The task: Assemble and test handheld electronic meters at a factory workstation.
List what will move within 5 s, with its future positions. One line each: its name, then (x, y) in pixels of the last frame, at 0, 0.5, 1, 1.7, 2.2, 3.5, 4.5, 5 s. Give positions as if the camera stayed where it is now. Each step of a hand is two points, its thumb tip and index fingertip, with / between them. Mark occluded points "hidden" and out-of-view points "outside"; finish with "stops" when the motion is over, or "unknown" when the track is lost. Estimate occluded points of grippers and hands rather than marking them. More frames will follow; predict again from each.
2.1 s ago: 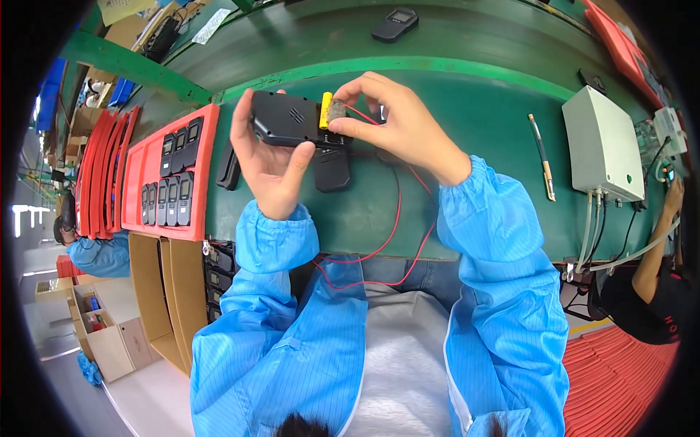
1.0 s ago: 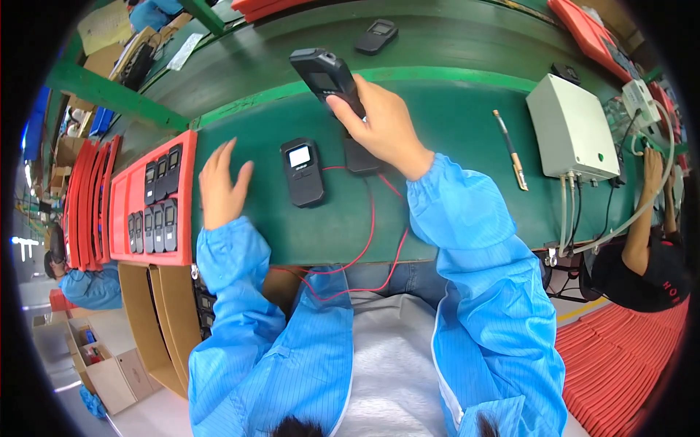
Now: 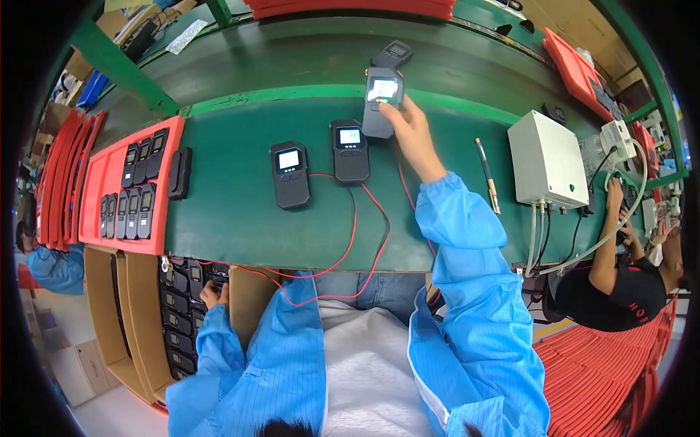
black handheld meter: (382, 103) (395, 124) (393, 124) (388, 123) (389, 125) (406, 129) (421, 129) (421, 129)
stack of black meters: hidden (208, 281) (210, 312) (208, 333) (201, 326) (229, 118) stops
left hand: (219, 281)/(202, 274) (217, 285)/(201, 274) (222, 310)/(204, 307) (222, 336)/(203, 333) (214, 329)/(189, 316) (333, 179)/(321, 101) (282, 215)/(265, 159) (263, 242)/(257, 207)
right hand: (384, 102)/(378, 98) (398, 107)/(401, 100) (397, 109)/(402, 102) (395, 107)/(405, 100) (393, 108)/(405, 100) (410, 114)/(420, 106) (358, 267)/(360, 257) (576, 298)/(567, 286)

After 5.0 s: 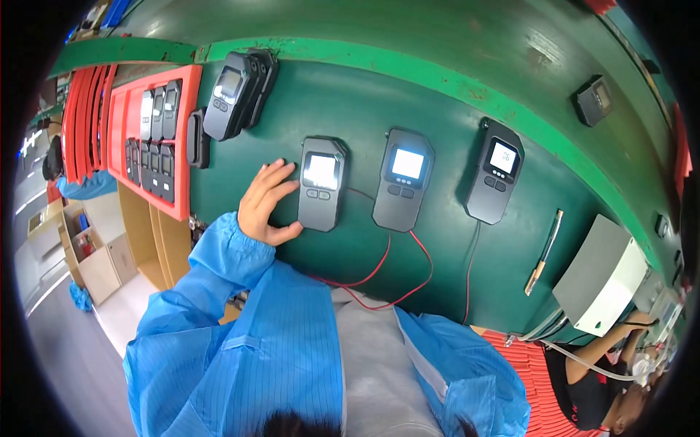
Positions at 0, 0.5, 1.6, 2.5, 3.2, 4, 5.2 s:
black handheld meter: (322, 182) (322, 182) (322, 182) (313, 185) (353, 164) (545, 135) (545, 135)
black handheld meter: hidden hidden hidden (245, 259) (216, 218) (296, 161) (273, 165)
green wired battery adapter: hidden hidden hidden hidden (324, 167) (323, 168) (292, 192)
left hand: (297, 216)/(297, 180) (315, 202)/(321, 175) (248, 228)/(226, 224) (258, 264)/(234, 253) (238, 229)/(197, 203) (304, 182)/(277, 126) (292, 181)/(249, 131)
right hand: (551, 348)/(553, 332) (381, 214)/(385, 203) (336, 309)/(342, 282) (298, 176)/(324, 145) (373, 117)/(387, 104) (330, 162)/(340, 144) (295, 196)/(279, 158)

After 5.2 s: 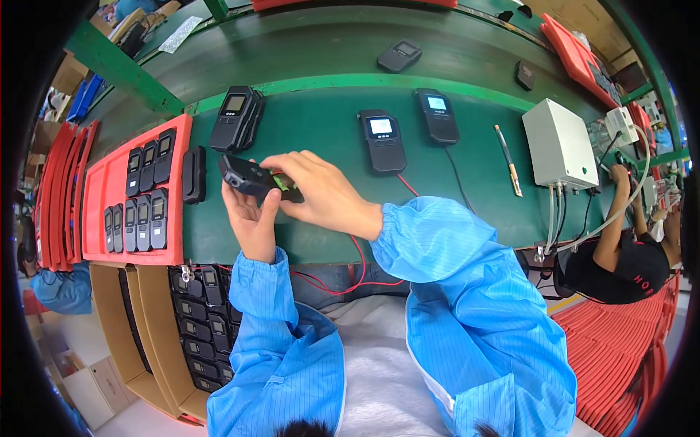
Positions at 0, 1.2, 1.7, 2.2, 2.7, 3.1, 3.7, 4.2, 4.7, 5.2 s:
black handheld meter: (260, 179) (255, 175) (269, 172) (292, 144) (296, 142) (295, 147) (297, 147) (302, 144) (298, 151) (301, 143)
stack of black meters: hidden hidden hidden hidden (229, 369) (260, 379) (263, 398) (246, 386) (226, 368) (140, 283)
left hand: (279, 191)/(233, 165) (279, 189)/(239, 162) (282, 184)/(244, 163) (262, 298)/(255, 288) (246, 375)/(234, 371) (265, 376)/(255, 388) (274, 398)/(256, 404) (259, 389)/(228, 383) (239, 379)/(210, 359) (150, 276)/(111, 245)
right hand: (285, 203)/(266, 162) (283, 200)/(271, 155) (283, 189)/(281, 149) (294, 152)/(299, 116) (299, 144)/(300, 113) (303, 140)/(303, 129) (304, 141)/(306, 128) (308, 142)/(310, 124) (301, 145)/(305, 124) (300, 144)/(308, 122)

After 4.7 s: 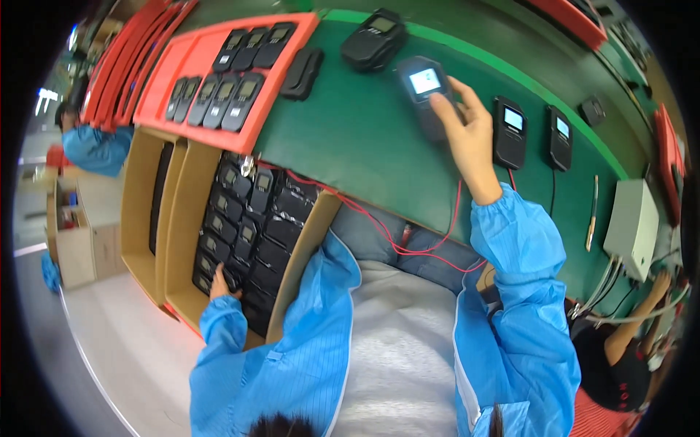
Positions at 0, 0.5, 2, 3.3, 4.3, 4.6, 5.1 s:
black handheld meter: (510, 133) (510, 133) (490, 117) (484, 81) (565, 57) stops
black handheld meter: (430, 98) (453, 96) (439, 103) stops
black handheld meter: hidden hidden (227, 205) (268, 219) (394, 112) (388, 94) (386, 107)
stack of black meters: (232, 277) (190, 157) (339, 20) stops
yellow-green wired battery adapter: hidden hidden hidden (496, 109) (459, 90) (416, 89) (414, 119)
left hand: (239, 293)/(220, 263) (204, 156)/(173, 110) (242, 208)/(232, 194) (251, 230)/(273, 209) (404, 130)/(380, 91) (409, 114)/(373, 78) (391, 124)/(353, 83)
right hand: (437, 95)/(443, 78) (435, 93)/(445, 78) (476, 115)/(495, 101) (467, 112)/(494, 79) (453, 94)/(460, 91) (412, 118)/(418, 85) (403, 140)/(406, 98)

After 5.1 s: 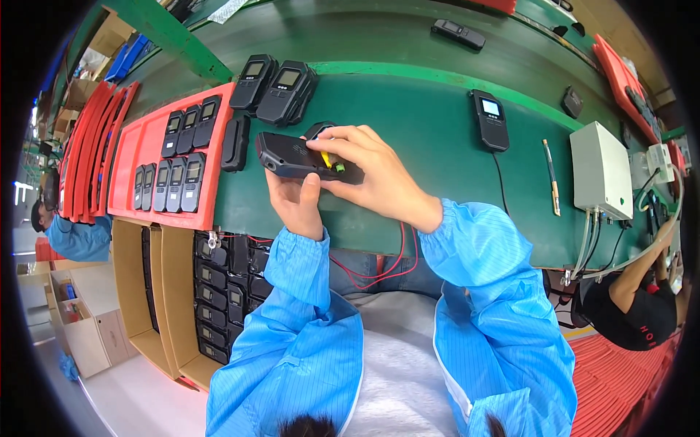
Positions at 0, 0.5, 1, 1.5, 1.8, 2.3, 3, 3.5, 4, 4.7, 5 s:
black handheld meter: (490, 120) (490, 120) (490, 120) (490, 120) (490, 120) (490, 120) (490, 120) (490, 120) (490, 120) (474, 105) (467, 99)
black handheld meter: (322, 132) (354, 166) (378, 192) (381, 199) stops
black handheld meter: (306, 158) (318, 141) (414, 81) (432, 83) (426, 80) (415, 87) (401, 97) (394, 101) (401, 96) (404, 106) (404, 106)
stack of black meters: hidden hidden hidden hidden (239, 294) (206, 344) (200, 327) (166, 300) (344, 122) (319, 74) (316, 83)
left hand: (315, 172)/(276, 143) (332, 159)/(287, 133) (399, 231)/(402, 196) (263, 280)/(260, 275) (246, 303)/(230, 291) (213, 338)/(194, 347) (213, 324)/(187, 329) (178, 292)/(139, 291) (343, 157)/(350, 95) (332, 88)/(322, 44) (327, 87)/(296, 41)
right hand: (329, 183)/(317, 146) (333, 164)/(334, 138) (425, 82)/(424, 79) (447, 75)/(436, 75) (448, 72)/(436, 73) (434, 75)/(433, 69) (422, 87)/(435, 68) (406, 97)/(426, 73) (408, 95)/(429, 71) (448, 98)/(474, 76) (456, 111)/(486, 89)

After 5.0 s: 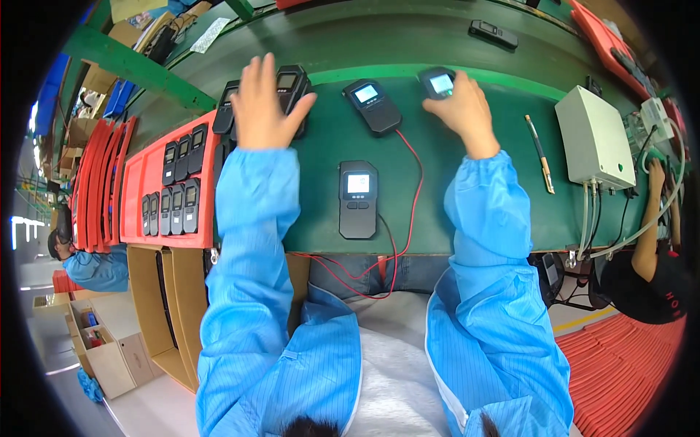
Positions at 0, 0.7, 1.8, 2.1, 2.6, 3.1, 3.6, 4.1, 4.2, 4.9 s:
black handheld meter: (440, 87) (414, 70) (485, 75) (436, 57) (413, 82) (435, 29) stops
stack of black meters: hidden (227, 331) (217, 303) (212, 297) (215, 268) (210, 290) (210, 230) (317, 98) stops
yellow wired battery adapter: hidden hidden (469, 89) (469, 89) (469, 89) (463, 88) (385, 75) (361, 96) (357, 94) (354, 105)
left hand: (299, 100)/(262, 63) (236, 328)/(225, 335) (227, 302)/(204, 309) (219, 293)/(198, 298) (226, 266)/(201, 273) (214, 285)/(196, 296) (222, 250)/(204, 212) (344, 115)/(296, 79) (344, 113)/(293, 77) (348, 119)/(291, 71)
right hand: (432, 102)/(460, 74) (404, 82)/(430, 59) (472, 74)/(505, 60) (438, 57)/(459, 40) (419, 87)/(431, 105) (452, 87)/(466, 88) (389, 82)/(397, 66) (355, 107)/(359, 84) (354, 114)/(359, 87) (347, 131)/(356, 90)

